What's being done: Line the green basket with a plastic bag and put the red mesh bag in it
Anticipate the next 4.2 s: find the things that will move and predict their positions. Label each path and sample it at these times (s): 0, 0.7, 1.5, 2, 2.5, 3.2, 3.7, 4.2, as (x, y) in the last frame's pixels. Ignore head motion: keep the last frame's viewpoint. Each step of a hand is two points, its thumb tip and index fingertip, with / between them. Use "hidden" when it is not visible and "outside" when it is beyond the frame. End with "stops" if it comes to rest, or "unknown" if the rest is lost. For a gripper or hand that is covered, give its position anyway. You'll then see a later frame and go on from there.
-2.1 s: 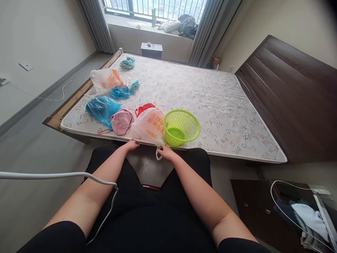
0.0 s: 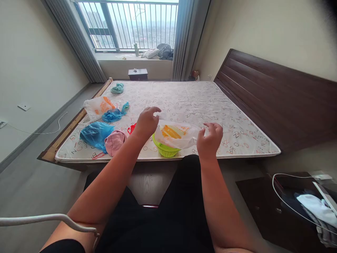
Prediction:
white plastic bag with orange print: (176, 134) (169, 135) (172, 143) (168, 148) (156, 154) (160, 151) (165, 156) (160, 155)
green plastic basket: (167, 146) (167, 146) (167, 146) (167, 146) (142, 156) (137, 154) (135, 157) (133, 156)
left hand: (155, 118)/(161, 112) (173, 145)/(176, 142) (160, 136)/(159, 134) (154, 148)/(152, 139) (144, 149)/(148, 145) (145, 147)/(145, 142) (147, 151)/(150, 143) (146, 148)/(149, 140)

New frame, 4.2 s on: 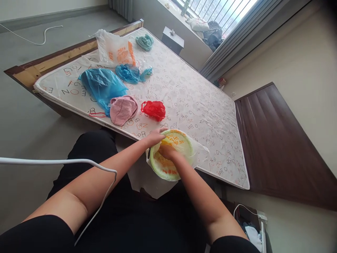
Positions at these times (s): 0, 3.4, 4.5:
white plastic bag with orange print: (174, 153) (173, 141) (175, 143)
green plastic basket: (172, 155) (229, 168) (222, 180)
left hand: (164, 138)/(169, 130) (181, 147)/(176, 145) (161, 153)/(157, 160)
right hand: (161, 147)/(160, 145) (191, 143)/(188, 138) (187, 159)/(185, 161)

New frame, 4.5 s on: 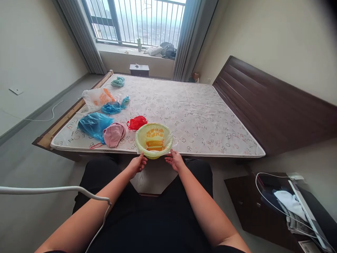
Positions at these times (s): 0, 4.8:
white plastic bag with orange print: (154, 140) (145, 140)
red mesh bag: (137, 123) (123, 167)
right hand: (170, 148)/(171, 151) (129, 167)/(126, 166)

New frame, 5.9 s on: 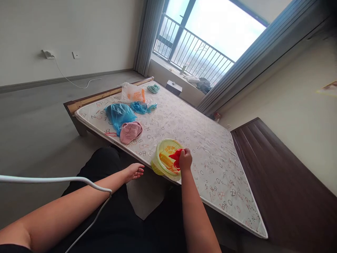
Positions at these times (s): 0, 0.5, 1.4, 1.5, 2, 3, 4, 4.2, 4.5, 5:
white plastic bag with orange print: (168, 158) (168, 158) (173, 157) (173, 155) (173, 153) (172, 155) (171, 153) (169, 154) (163, 155) (158, 172)
green plastic basket: (168, 160) (168, 160) (168, 160) (168, 160) (168, 160) (168, 160) (168, 160) (168, 160) (165, 154) (160, 169)
red mesh bag: (176, 157) (165, 159) (179, 159) stops
left hand: (143, 166)/(144, 167) (143, 166)/(144, 167) (155, 146)/(152, 146) (153, 141)/(152, 141) (152, 140)/(152, 142) (151, 152)/(149, 151) (157, 155)/(155, 153) (156, 163)/(155, 160) (138, 167)/(140, 163) (148, 151)/(146, 152)
right hand: (184, 150)/(182, 153) (168, 154)/(172, 149) (195, 168)/(193, 170) (199, 167)/(196, 169) (192, 165)/(189, 165) (176, 166)/(177, 166) (201, 156)/(199, 156) (188, 147)/(184, 150) (176, 153)/(175, 151) (175, 161)/(172, 153)

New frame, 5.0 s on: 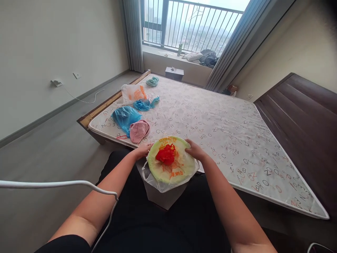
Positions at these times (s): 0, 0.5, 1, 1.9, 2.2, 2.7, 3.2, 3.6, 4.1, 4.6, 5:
white plastic bag with orange print: (171, 164) (167, 170) (166, 171) (173, 144) (173, 139) (173, 139) (173, 139) (173, 139) (178, 142) stops
green plastic basket: (171, 162) (167, 169) (167, 170) (172, 145) (175, 145) stops
right hand: (186, 151)/(182, 143) (183, 157)/(178, 148) (183, 159)/(177, 149) (187, 143)/(189, 139) (191, 143)/(195, 141) (195, 149)/(191, 149) (193, 145)/(196, 146) (195, 148)/(193, 150) (205, 147)/(203, 150) (209, 146)/(205, 151) (218, 147)/(214, 145)

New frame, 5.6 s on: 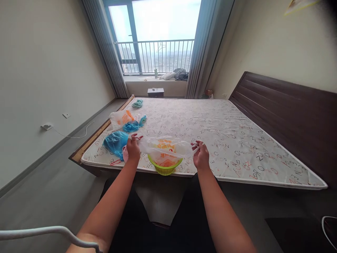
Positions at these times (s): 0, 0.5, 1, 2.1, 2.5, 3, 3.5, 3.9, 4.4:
white plastic bag with orange print: (166, 150) (165, 160) (168, 159) (161, 157) (164, 157) stops
left hand: (133, 136)/(137, 135) (164, 145)/(164, 149) (169, 153)/(168, 147) (155, 139)/(152, 136) (158, 146)/(156, 139) (167, 151)/(167, 149) (167, 152)/(166, 153) (165, 149)/(164, 149) (164, 147)/(160, 148)
right hand: (200, 142)/(197, 142) (164, 142)/(162, 142) (170, 140)/(170, 141) (158, 156)/(160, 154) (168, 145)/(164, 147) (165, 146)/(163, 147) (164, 147)/(163, 147) (169, 145)/(168, 146) (162, 153)/(162, 153)

